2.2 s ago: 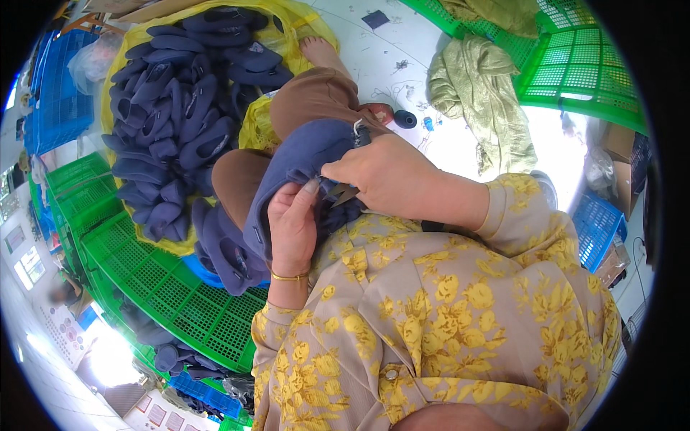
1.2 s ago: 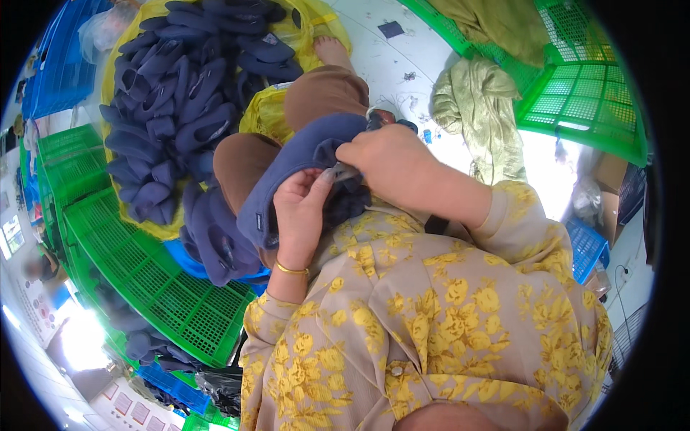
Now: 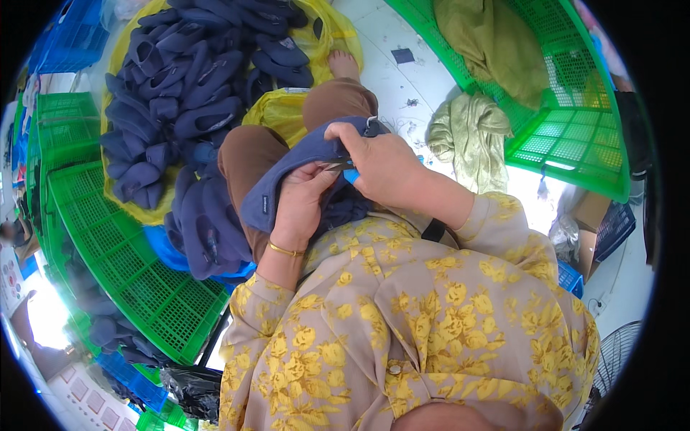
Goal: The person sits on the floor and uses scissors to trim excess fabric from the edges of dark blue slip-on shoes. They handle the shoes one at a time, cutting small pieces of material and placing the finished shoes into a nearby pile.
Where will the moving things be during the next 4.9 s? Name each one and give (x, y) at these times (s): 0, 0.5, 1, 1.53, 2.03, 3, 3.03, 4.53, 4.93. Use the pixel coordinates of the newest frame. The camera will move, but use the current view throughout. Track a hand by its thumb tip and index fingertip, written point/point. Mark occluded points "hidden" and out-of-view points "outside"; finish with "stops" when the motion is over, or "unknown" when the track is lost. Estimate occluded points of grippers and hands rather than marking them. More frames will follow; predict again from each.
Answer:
dark blue slip-on shoe with a bow: (296, 162) (290, 168) (290, 175) (247, 171) (262, 189) (269, 187) stops
small black thread-snip scissors: (345, 164) (334, 175) (317, 109) (352, 123) (349, 147) (330, 219) (330, 220) (331, 231) (323, 232)
left hand: (336, 162)/(342, 160) (341, 175)/(346, 159) (344, 167)/(347, 169) (281, 230)/(264, 218) (293, 241)/(279, 233) (298, 247)/(291, 239) stops
right hand: (359, 167)/(337, 131) (353, 169)/(344, 165) (294, 133)/(284, 126) (306, 153)/(296, 147) (316, 169)/(309, 168) (345, 217)/(311, 229) (344, 217)/(310, 230) (337, 225)/(310, 235) (330, 231)/(306, 226)

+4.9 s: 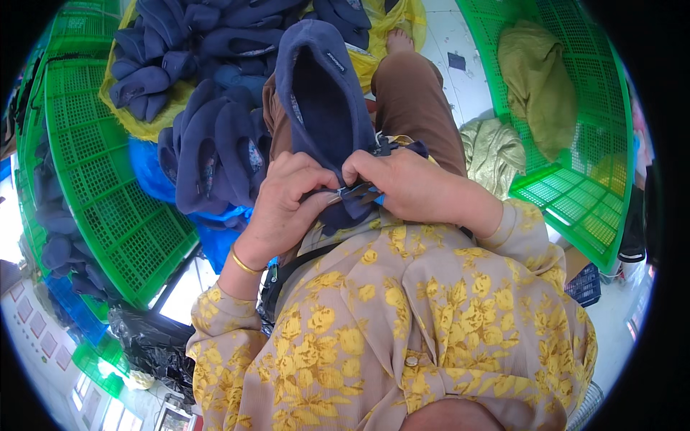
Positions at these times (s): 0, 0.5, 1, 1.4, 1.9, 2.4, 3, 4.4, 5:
small black thread-snip scissors: (367, 191) (360, 173) (507, 97) (386, 182) (372, 182) (374, 172) (340, 175) (382, 203) (377, 197)
left hand: (333, 199)/(335, 189) (329, 193)/(330, 183) (341, 191)/(335, 183) (338, 192)/(332, 186) (339, 190)/(334, 185) (336, 193)/(331, 186) (333, 189)/(310, 176) (336, 193)/(328, 186) (338, 198)/(337, 191)
right hand: (372, 192)/(352, 179) (351, 194)/(342, 195) (464, 94)/(450, 82) (390, 184)/(371, 175) (378, 184)/(364, 176) (380, 172)/(354, 166) (354, 177)/(334, 166) (384, 200)/(369, 189) (377, 203)/(372, 188)

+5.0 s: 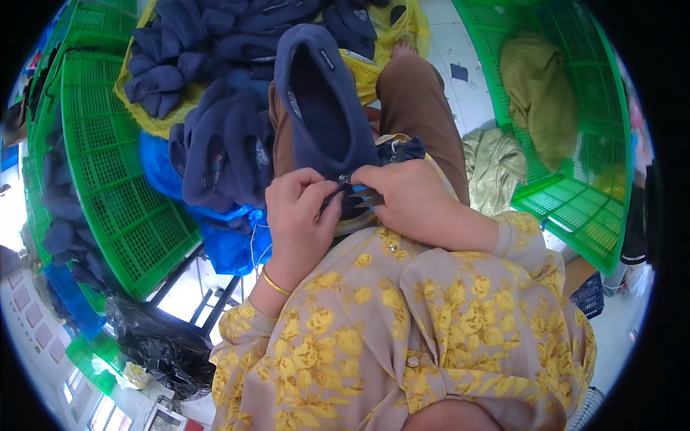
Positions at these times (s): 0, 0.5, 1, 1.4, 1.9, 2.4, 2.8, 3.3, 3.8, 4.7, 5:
dark blue slip-on shoe with a bow: (326, 119) (323, 117) (321, 117) (322, 116) (325, 115) (335, 97) (346, 108) (382, 129) (368, 138) (381, 151) (387, 155)
small black thread-snip scissors: (371, 196) (356, 198) (362, 192) (355, 184) (351, 173) (357, 157) (412, 157) (458, 142) (417, 147) (435, 191) (429, 197)
left hand: (333, 196)/(332, 188) (329, 197)/(333, 189) (331, 193)/(328, 184) (334, 194)/(334, 185) (336, 195)/(340, 187) (344, 198)/(349, 189) (327, 172)/(343, 149) (379, 125)/(364, 126) (381, 88)/(369, 95) (396, 95)/(375, 108) (408, 105)/(394, 105)
right hand: (371, 202)/(367, 187) (364, 200)/(357, 181) (367, 196)/(357, 179) (359, 190)/(352, 165) (355, 181)/(345, 169) (349, 153)/(334, 142) (378, 163)/(367, 150) (436, 136)/(436, 119) (418, 151)/(415, 137) (420, 189)/(434, 186) (423, 201)/(429, 195)

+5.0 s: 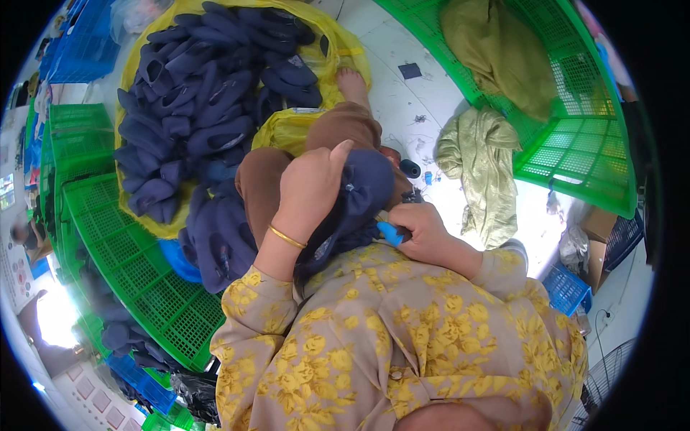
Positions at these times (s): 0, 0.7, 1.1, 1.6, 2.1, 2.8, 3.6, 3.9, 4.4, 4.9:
small black thread-snip scissors: (399, 231) (413, 212) (389, 195) (427, 200) (411, 191) (375, 200) (370, 208) (364, 209) (370, 210) (353, 194)
left hand: (346, 158)/(338, 160) (339, 140)/(341, 161) (327, 145)/(331, 168) (342, 181)/(335, 178) (342, 187)/(339, 182) (336, 187)/(339, 183) (336, 181)/(342, 187) stops
right hand: (395, 235)/(397, 229) (384, 213)/(402, 217) (352, 212)/(382, 211) (388, 200)/(411, 208) (398, 201)/(401, 180) (378, 207)/(371, 202) (378, 213)/(359, 196) (376, 213)/(360, 196) (379, 216)/(368, 196) (358, 201)/(352, 181)

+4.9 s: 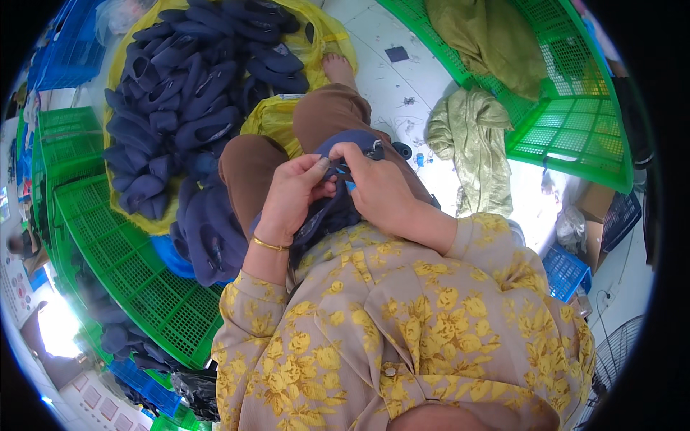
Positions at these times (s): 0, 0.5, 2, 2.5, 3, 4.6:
dark blue slip-on shoe with a bow: (332, 199) (331, 202) (344, 179) (333, 184) (331, 189) (338, 189)
small black thread-snip scissors: (345, 172) (347, 170) (367, 232) (350, 195) (385, 143) (353, 179)
left hand: (324, 159)/(333, 162) (335, 166)/(342, 164) (339, 182)/(338, 180) (335, 180)/(335, 180) (330, 178)/(333, 177) (336, 187)/(336, 181)
right hand: (350, 179)/(342, 159) (351, 167)/(332, 157) (368, 235)/(343, 226) (366, 184)/(353, 175) (368, 157)/(362, 146) (376, 193)/(371, 177)

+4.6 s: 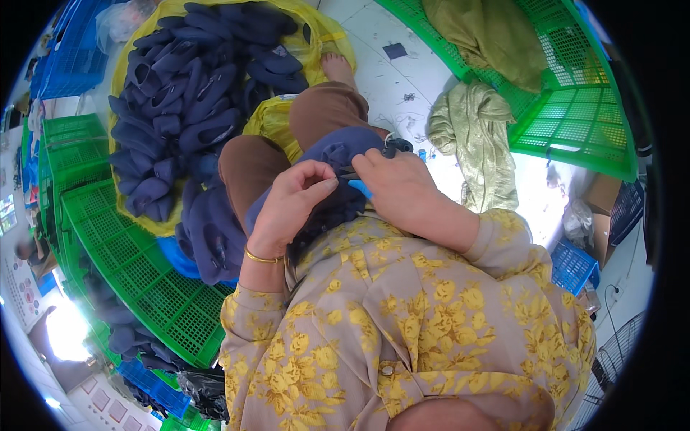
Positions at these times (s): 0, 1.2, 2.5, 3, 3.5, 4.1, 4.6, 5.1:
dark blue slip-on shoe with a bow: (336, 185) (238, 167) (258, 208) (252, 210) (243, 218) (245, 220) (249, 249) (97, 360)
small black thread-snip scissors: (351, 175) (384, 131) (278, 130) (283, 143) (286, 159) (295, 163) (327, 149) (353, 128)
left hand: (335, 183)/(334, 177) (273, 226)/(272, 209) (240, 167)/(230, 169) (227, 157)/(221, 157) (239, 169)/(235, 162) (255, 214)/(219, 188) (235, 245)/(238, 235) (137, 339)/(139, 334)
right hand: (375, 188)/(370, 173) (356, 138)/(353, 121) (261, 145)/(273, 149) (260, 158)/(273, 161) (264, 194)/(268, 161) (267, 187)/(276, 176) (305, 162)/(311, 160) (331, 137)/(333, 135)

